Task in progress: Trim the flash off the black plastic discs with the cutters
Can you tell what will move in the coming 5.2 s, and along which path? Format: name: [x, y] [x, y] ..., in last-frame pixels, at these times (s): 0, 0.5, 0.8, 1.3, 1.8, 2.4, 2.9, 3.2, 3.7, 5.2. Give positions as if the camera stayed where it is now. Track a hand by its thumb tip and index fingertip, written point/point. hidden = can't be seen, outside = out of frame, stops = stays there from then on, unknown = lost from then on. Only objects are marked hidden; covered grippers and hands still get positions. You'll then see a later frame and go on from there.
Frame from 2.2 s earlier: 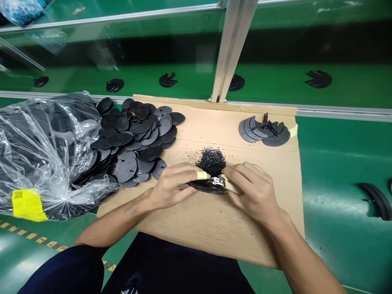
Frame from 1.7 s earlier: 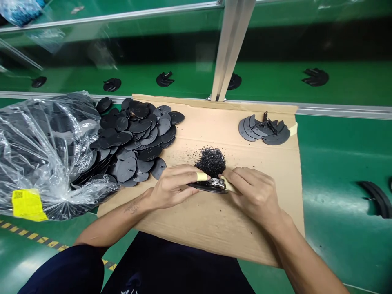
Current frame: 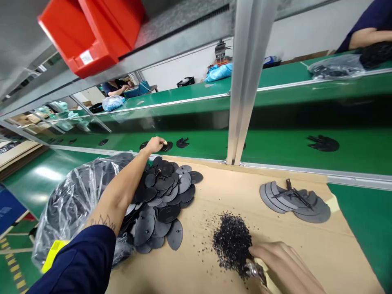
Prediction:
yellow-handled cutters: [254, 281] [259, 271] [273, 268] [274, 271] [281, 264] [258, 273] [256, 269] [256, 272] [253, 277] outside
black plastic disc assembly: [166, 146] [155, 152] stops
black crescent plastic part: [183, 143] [183, 144] [206, 192] [237, 262] [243, 261] [231, 273] [226, 270] [224, 267] [221, 264] [218, 288]
black plastic disc: [195, 177] [195, 177] [195, 177] [194, 177] [204, 182] [218, 254] [215, 252] [218, 256] [217, 257] [215, 286]
left hand: [170, 140]/[168, 139] [187, 140]/[186, 140] [207, 188]/[207, 184] [196, 186]/[196, 179] [203, 185]/[202, 177] [217, 250]/[226, 232] [213, 246]/[208, 232] [218, 251]/[206, 248] [218, 257]/[222, 245] [217, 283]/[227, 275]

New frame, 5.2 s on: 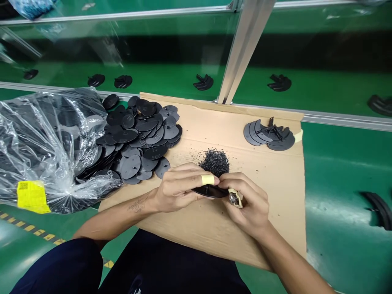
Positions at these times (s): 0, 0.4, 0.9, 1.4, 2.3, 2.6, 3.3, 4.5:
yellow-handled cutters: [235, 198] [236, 197] [234, 200] [236, 212] [226, 184] [226, 185] [226, 179] [230, 182]
black crescent plastic part: [211, 191] [210, 189] [212, 188] [210, 194] [205, 183] [205, 184] [212, 183] [216, 185]
black plastic disc: [209, 190] [208, 188] [210, 188] [208, 194] [203, 182] [203, 183] [210, 183] [214, 184]
left hand: [212, 188]/[223, 181] [218, 195]/[221, 180] [215, 190]/[220, 180] [219, 199]/[219, 186] [212, 189]/[215, 178] [214, 191]/[216, 178] [214, 184]/[215, 177] [202, 177]/[217, 175]
right hand: [222, 188]/[218, 188] [222, 188]/[218, 189] [222, 187]/[218, 188] [223, 194]/[217, 194] [224, 179]/[216, 172] [226, 179]/[217, 173] [234, 175]/[223, 168] [232, 175]/[224, 170]

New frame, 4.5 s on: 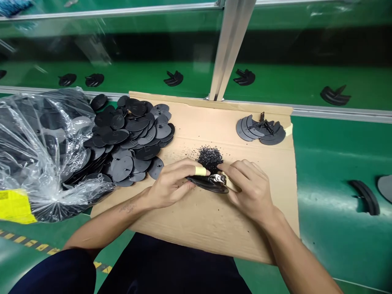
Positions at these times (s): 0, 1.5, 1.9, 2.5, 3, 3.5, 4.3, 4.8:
yellow-handled cutters: [222, 180] [229, 193] [229, 181] [231, 182] [223, 189] [251, 173] [240, 175] [235, 181]
black crescent plastic part: [208, 184] [210, 185] [163, 89] [129, 79] stops
black plastic disc: [206, 183] [208, 184] [161, 88] [129, 79] stops
black crescent plastic part: [173, 78] [173, 78] [173, 78] [169, 78] [206, 155] [231, 169] [221, 173] [214, 176]
black plastic disc: hidden hidden hidden hidden hidden [164, 130] [207, 170] [205, 172]
left hand: [194, 177]/[208, 174] [206, 181]/[209, 177] [159, 84]/[163, 87] [169, 76]/[166, 70] [192, 144]/[191, 147] [162, 125]/[165, 125] [203, 170]/[206, 155] [204, 169]/[207, 158]
right hand: [223, 173]/[216, 169] [236, 178]/[220, 180] [236, 173]/[222, 169] [243, 173]/[225, 167] [234, 176]/[217, 168] [230, 167]/[235, 174] [216, 179]/[214, 161] [211, 180]/[212, 170]

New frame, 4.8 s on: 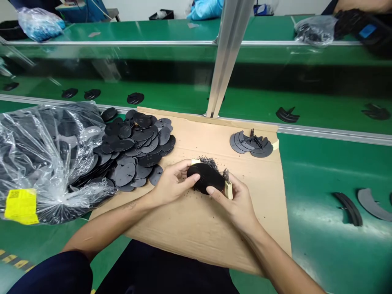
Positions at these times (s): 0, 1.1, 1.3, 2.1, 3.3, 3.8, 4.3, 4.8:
yellow-handled cutters: [227, 185] [226, 182] [222, 186] [220, 195] [213, 187] [214, 190] [214, 185] [225, 203]
black crescent plastic part: [209, 180] [202, 182] [202, 183] [194, 188] [195, 186] [194, 189] [194, 186] [201, 183]
black plastic disc: [201, 176] [199, 179] [201, 182] [194, 189] [194, 187] [192, 189] [193, 186] [200, 183]
left hand: [200, 174]/[203, 164] [198, 178]/[202, 171] [198, 182]/[207, 170] [197, 187]/[205, 178] [199, 192]/[202, 183] [200, 194]/[202, 186] [197, 183]/[199, 178] [192, 179]/[200, 179]
right hand: [206, 183]/[208, 175] [207, 179]/[211, 179] [208, 181]/[209, 179] [207, 190]/[202, 187] [212, 180]/[206, 175] [217, 179]/[210, 180] [211, 181]/[205, 174] [210, 192]/[204, 190]

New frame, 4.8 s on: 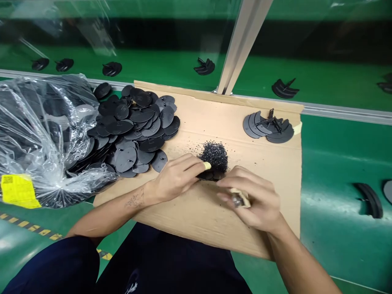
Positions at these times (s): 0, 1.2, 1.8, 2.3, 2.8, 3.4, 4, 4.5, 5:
yellow-handled cutters: [239, 198] [223, 173] [224, 190] [234, 180] [234, 178] [250, 165] [259, 171] [243, 175] [236, 173]
black crescent plastic part: [210, 174] [210, 177] [207, 176] [176, 66] [156, 73] stops
black plastic disc: [208, 174] [208, 177] [205, 176] [176, 66] [156, 73] stops
black crescent plastic part: [205, 67] [205, 67] [205, 67] [205, 67] [200, 66] [226, 162] [225, 164] [214, 173] [208, 169]
black plastic disc: hidden hidden hidden hidden hidden hidden [170, 115] [204, 155] [201, 163]
dark grey plastic disc: hidden hidden hidden hidden hidden [161, 94] [172, 104] [185, 120] [185, 120]
left hand: [200, 170]/[209, 169] [205, 176]/[212, 170] [206, 170]/[210, 173] [177, 62]/[177, 62] [201, 59]/[197, 57] [218, 153]/[227, 145] [164, 115]/[165, 113] [204, 159]/[204, 136] [200, 162]/[198, 153]
right hand: [221, 185]/[215, 183] [233, 168]/[221, 161] [233, 176]/[218, 177] [245, 172]/[230, 163] [245, 174]/[230, 160] [234, 164]/[231, 156] [238, 167]/[239, 166] [223, 171]/[227, 175] [216, 169]/[222, 174]

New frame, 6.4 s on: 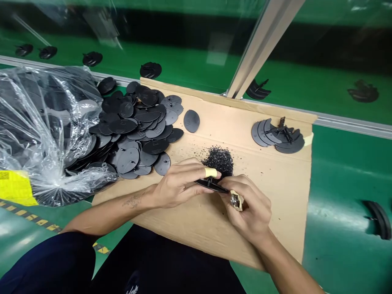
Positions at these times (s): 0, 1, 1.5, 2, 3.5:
yellow-handled cutters: [236, 200] [234, 203] [240, 201] [238, 189] [226, 203]
left hand: [216, 189]/[223, 175] [216, 194]/[220, 181] [215, 191]/[222, 181] [215, 194]/[219, 181] [206, 179]/[211, 178]
right hand: [222, 190]/[219, 189] [222, 193]/[217, 191] [221, 192]/[221, 189] [229, 182]/[224, 175] [227, 189]/[219, 189]

